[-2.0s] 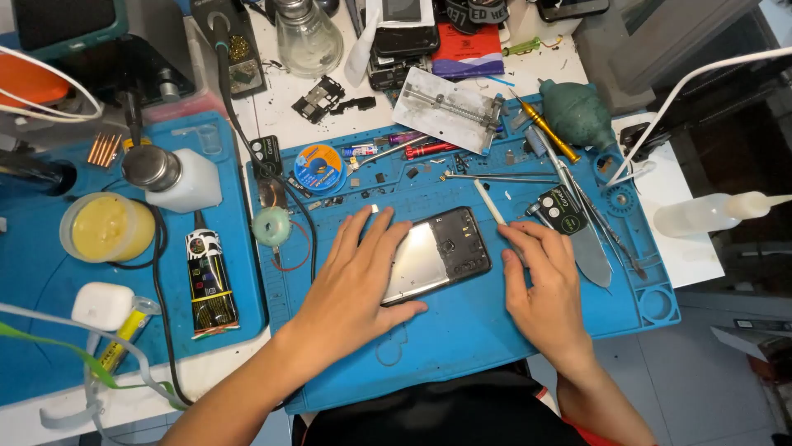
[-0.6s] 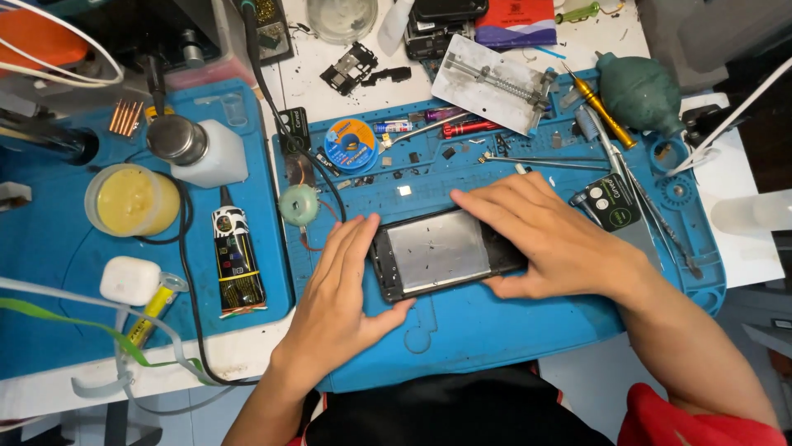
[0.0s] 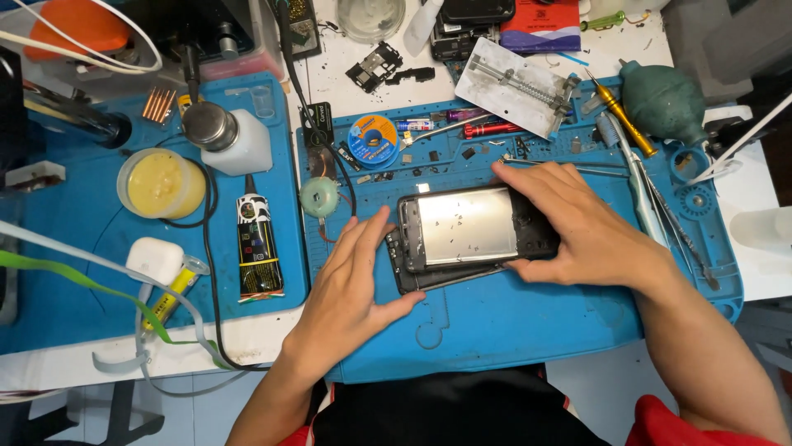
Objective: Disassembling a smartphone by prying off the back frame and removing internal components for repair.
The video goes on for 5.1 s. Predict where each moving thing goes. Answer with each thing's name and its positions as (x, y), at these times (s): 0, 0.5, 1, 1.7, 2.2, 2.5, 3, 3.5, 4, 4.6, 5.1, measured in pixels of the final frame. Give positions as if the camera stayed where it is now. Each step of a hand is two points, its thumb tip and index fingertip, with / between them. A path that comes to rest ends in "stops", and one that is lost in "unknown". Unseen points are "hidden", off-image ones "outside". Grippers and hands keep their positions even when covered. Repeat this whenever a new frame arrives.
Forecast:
black plastic phone midframe: (476, 227) (475, 207) (461, 195) (451, 198) (465, 176) (507, 107) (523, 99) (509, 120) stops
thin silver metal plate: (467, 227) (464, 206) (453, 196) (440, 198) stops
phone body with exposed battery and circuit board: (455, 268) (458, 269) (463, 284) stops
left hand: (426, 297)/(386, 208) (410, 312)/(391, 232) (414, 333)/(398, 256) (401, 269)/(383, 218) (401, 269)/(375, 202) (392, 264)/(399, 225) (398, 219)/(407, 186) (394, 219)/(402, 183) (392, 221)/(401, 184) (389, 206)/(380, 163) (384, 206)/(390, 178)
right hand: (509, 266)/(493, 170) (501, 249)/(493, 155) (488, 240)/(479, 150) (476, 244)/(466, 156) (490, 234)/(481, 141) (513, 174)/(538, 108) (521, 159)/(530, 120) (500, 212)/(494, 170) (495, 218)/(491, 170) (495, 208)/(500, 165) (499, 189)/(496, 182)

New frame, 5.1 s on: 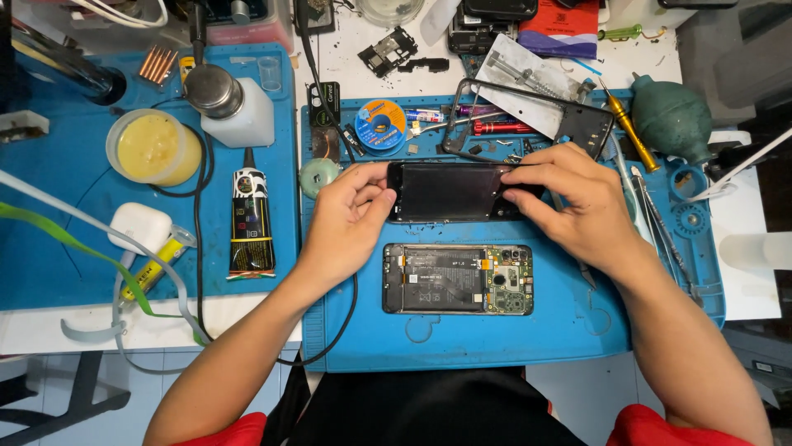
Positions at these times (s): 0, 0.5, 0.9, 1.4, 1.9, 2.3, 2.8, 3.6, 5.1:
thin silver metal plate: (450, 192) (451, 191) (441, 189) (414, 171) (408, 154) (450, 173) (459, 170) (468, 167) (288, 205)
black phone back cover: (465, 191) (466, 189) (469, 182) (448, 157) (440, 134) (484, 156) (493, 154) (502, 149) (393, 109)
small black rectangular bracket: hidden hidden (531, 169) (553, 144) (521, 192) stops
left hand: (387, 194)/(397, 166) (408, 199)/(400, 177) (399, 194)/(394, 171) (373, 181)/(372, 152) (364, 173)/(356, 138) (401, 194)/(390, 150) (411, 193)/(395, 146) (428, 206)/(408, 157) (309, 241)/(330, 205)
right hand: (507, 187)/(505, 181) (516, 186)/(528, 172) (541, 180)/(560, 182) (573, 144)/(581, 137) (539, 173)/(542, 136) (511, 201)/(521, 143) (509, 196)/(532, 137) (514, 188)/(545, 151) (436, 134)/(456, 82)

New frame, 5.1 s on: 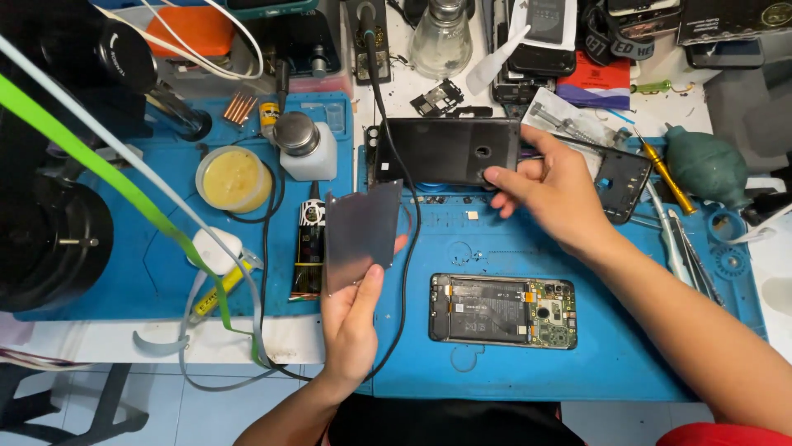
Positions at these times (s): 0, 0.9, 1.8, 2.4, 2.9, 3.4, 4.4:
black plastic phone midframe: (594, 167) (584, 172) (580, 160) (568, 188) (617, 165) (578, 190) (540, 194)
thin silver metal plate: (363, 235) (463, 146) (484, 195) (509, 208) (534, 186) (519, 206) (541, 217)
black phone back cover: (448, 152) (431, 156) stops
left hand: (378, 268)/(395, 237) (451, 198)/(439, 159) (437, 182)/(452, 183) (467, 213)/(478, 186) (500, 226)/(476, 183) (482, 225)/(480, 198) (497, 241)/(504, 213)
right hand: (489, 175)/(505, 130) (609, 155)/(600, 141) (605, 179)/(600, 158) (542, 262)/(546, 189) (582, 223)/(549, 254) (562, 249)/(546, 188) (571, 232)/(567, 229)

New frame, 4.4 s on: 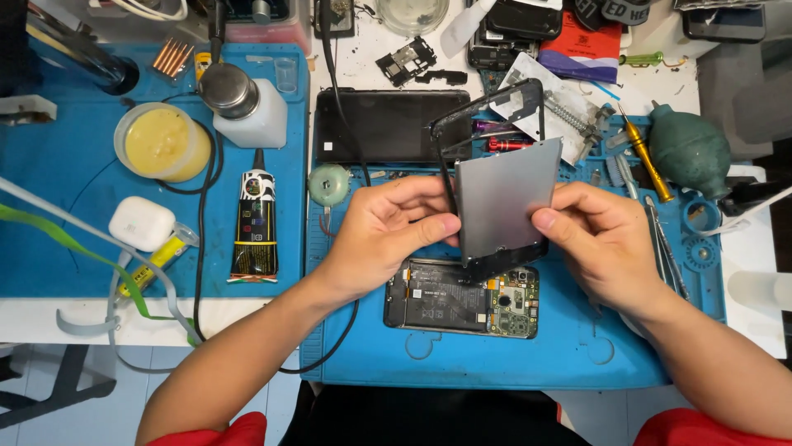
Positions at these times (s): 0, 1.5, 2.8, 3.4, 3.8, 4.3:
black plastic phone midframe: (491, 180) (496, 195) (499, 194) (495, 195) (497, 197) (503, 219)
thin silver metal plate: (507, 201) (504, 181) (503, 190) (497, 196) (498, 199) (505, 215)
left hand: (454, 227)/(466, 195) (459, 219)/(474, 179) (460, 219)/(474, 184) (459, 218)/(474, 193) (457, 220)/(471, 198) (460, 234)/(475, 202)
right hand: (540, 218)/(536, 215) (538, 193)/(534, 199) (539, 204)/(535, 210) (526, 211)/(527, 224) (528, 228)/(570, 225) (542, 229)/(552, 209)

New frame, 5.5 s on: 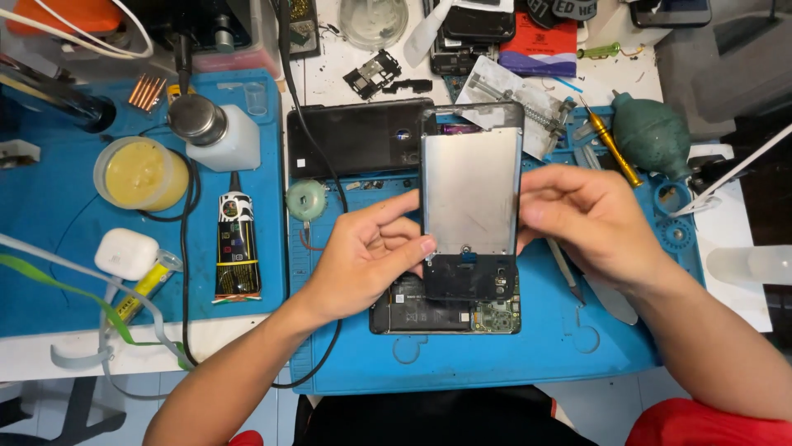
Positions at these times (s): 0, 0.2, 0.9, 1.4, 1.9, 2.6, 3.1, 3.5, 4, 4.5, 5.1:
black plastic phone midframe: (470, 202) (467, 190) (504, 233) (490, 210) (468, 198) (464, 193) (467, 229) (447, 219) (449, 196) (460, 220) (463, 216)
thin silver metal plate: (470, 192) (466, 181) (504, 230) (490, 210) (473, 196) (477, 190) (482, 230) (471, 224) (468, 209) (472, 244) (472, 246)
left hand: (429, 247)/(425, 186) (430, 244)/(430, 183) (446, 272)/(458, 205) (421, 235)/(428, 202) (398, 206)/(404, 183) (418, 228)/(411, 193) (430, 249)/(427, 202) (418, 228)/(408, 196) (428, 244)/(392, 158) (432, 254)/(420, 191) (425, 256)/(423, 196)
right hand: (525, 212)/(504, 194) (502, 230)/(505, 231) (519, 239)/(547, 243) (550, 208)/(527, 193) (540, 204)/(541, 182) (532, 207)/(550, 201) (541, 190)/(528, 178) (527, 211)/(515, 196) (524, 200)/(522, 209) (509, 226)/(503, 227) (512, 230)/(493, 207)

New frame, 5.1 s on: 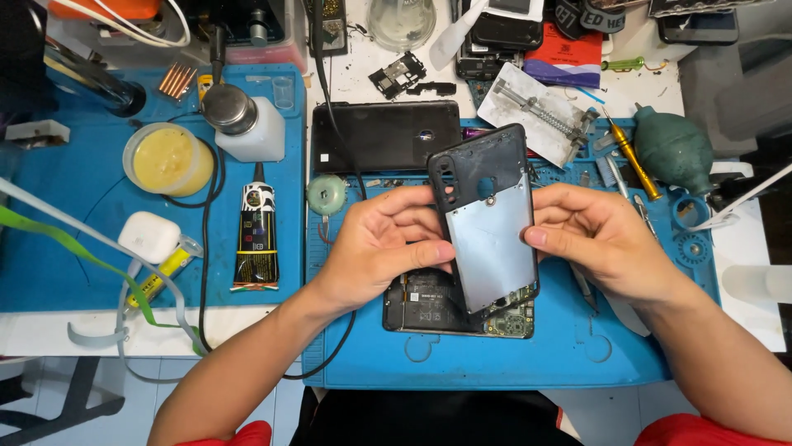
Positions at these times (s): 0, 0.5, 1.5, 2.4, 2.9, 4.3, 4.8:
black plastic phone midframe: (485, 219) (486, 224) (494, 217) (497, 237) (492, 232) (562, 149) (531, 206)
thin silver metal plate: (493, 249) (512, 251) (490, 241) (597, 272) (532, 247) (671, 178) (651, 229)
left hand: (447, 256)/(447, 197) (444, 251)/(444, 190) (450, 241)/(445, 196) (450, 251)/(452, 222) (446, 250)/(446, 222) (425, 252)/(419, 269) (475, 272)/(468, 184)
right hand: (532, 236)/(514, 212) (531, 229)/(503, 206) (532, 242)/(524, 231) (553, 197)/(533, 224) (545, 252)/(522, 218) (689, 127)/(587, 124) (635, 169)/(540, 188)

